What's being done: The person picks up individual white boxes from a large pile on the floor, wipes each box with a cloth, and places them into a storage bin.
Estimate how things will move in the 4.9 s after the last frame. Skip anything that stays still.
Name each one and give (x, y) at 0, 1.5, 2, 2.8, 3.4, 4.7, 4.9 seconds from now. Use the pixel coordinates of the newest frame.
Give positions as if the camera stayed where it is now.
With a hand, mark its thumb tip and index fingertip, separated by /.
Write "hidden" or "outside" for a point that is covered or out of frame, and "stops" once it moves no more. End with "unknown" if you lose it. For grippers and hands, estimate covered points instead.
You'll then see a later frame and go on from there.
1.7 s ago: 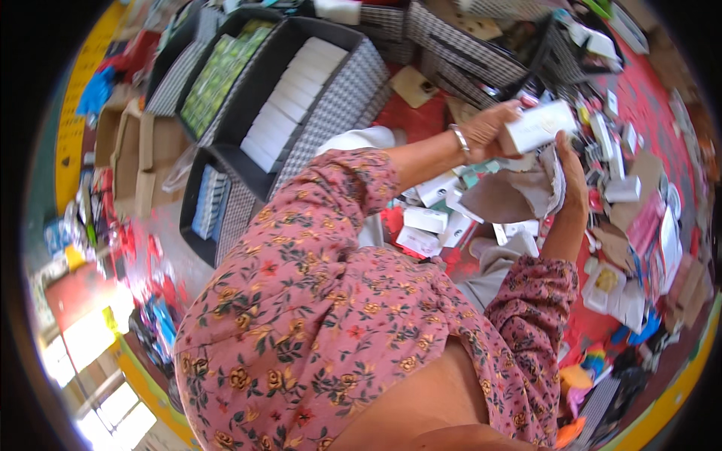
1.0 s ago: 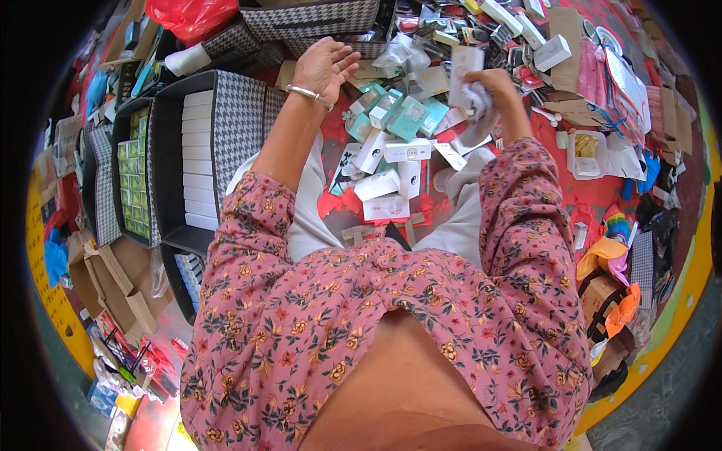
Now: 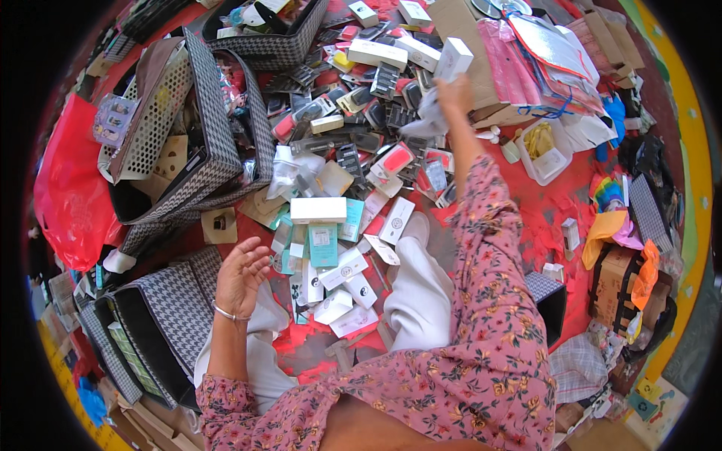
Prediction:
grey wiping cloth: (429, 116) (373, 106) (382, 109) (367, 213) (374, 228) (307, 199) (225, 297)
white box with pink print: (453, 60) (278, 239) (274, 227) (239, 245) (196, 280) (237, 318) (208, 288)
white box with pink print: (378, 54) (372, 52) (361, 50) (315, 187) (295, 285) stops
left hand: (250, 252)/(255, 240) (290, 272)/(283, 247) (282, 258)/(283, 241) (252, 270)/(255, 249) (205, 277)/(221, 243) (217, 272)/(264, 243) (206, 259)/(235, 236)
right hand: (432, 80)/(453, 80) (387, 70)/(387, 63) (370, 75)/(378, 37) (340, 192)/(327, 170) (331, 203)/(317, 191) (274, 162)/(292, 139) (224, 303)/(234, 284)

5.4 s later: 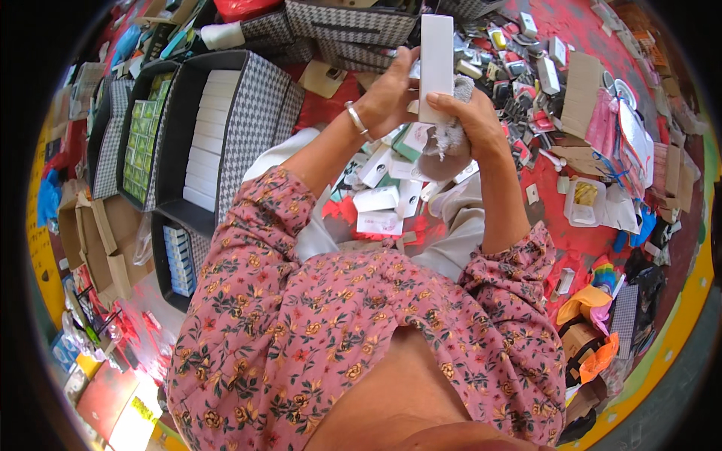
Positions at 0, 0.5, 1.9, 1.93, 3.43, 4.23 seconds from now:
grey wiping cloth: (448, 141) (481, 121) (456, 135) (450, 138) (465, 102) (493, 95)
white box with pink print: (437, 69) (417, 81) (435, 92) (437, 85) (432, 105) (424, 123)
left hand: (408, 52)/(424, 55) (398, 57)/(434, 68) (406, 62)/(435, 77) (405, 62)/(436, 75) (414, 72)/(442, 84) (423, 97)/(444, 111)
right hand: (434, 96)/(430, 86) (490, 75)/(482, 83) (462, 75)/(455, 77) (463, 73)/(455, 75) (457, 62)/(457, 68) (481, 65)/(490, 57)

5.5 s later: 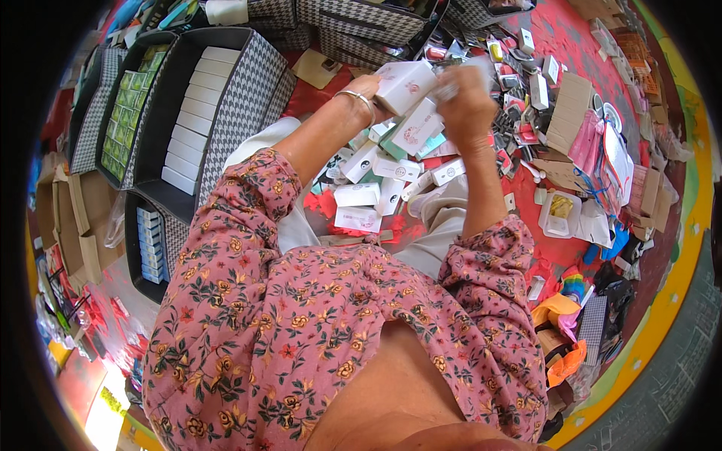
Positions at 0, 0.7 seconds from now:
grey wiping cloth: (465, 79) (456, 122)
white box with pink print: (404, 86) (452, 72)
left hand: (392, 77)/(401, 77) (383, 28)/(392, 43)
right hand: (450, 88)/(450, 79) (488, 75)/(478, 72)

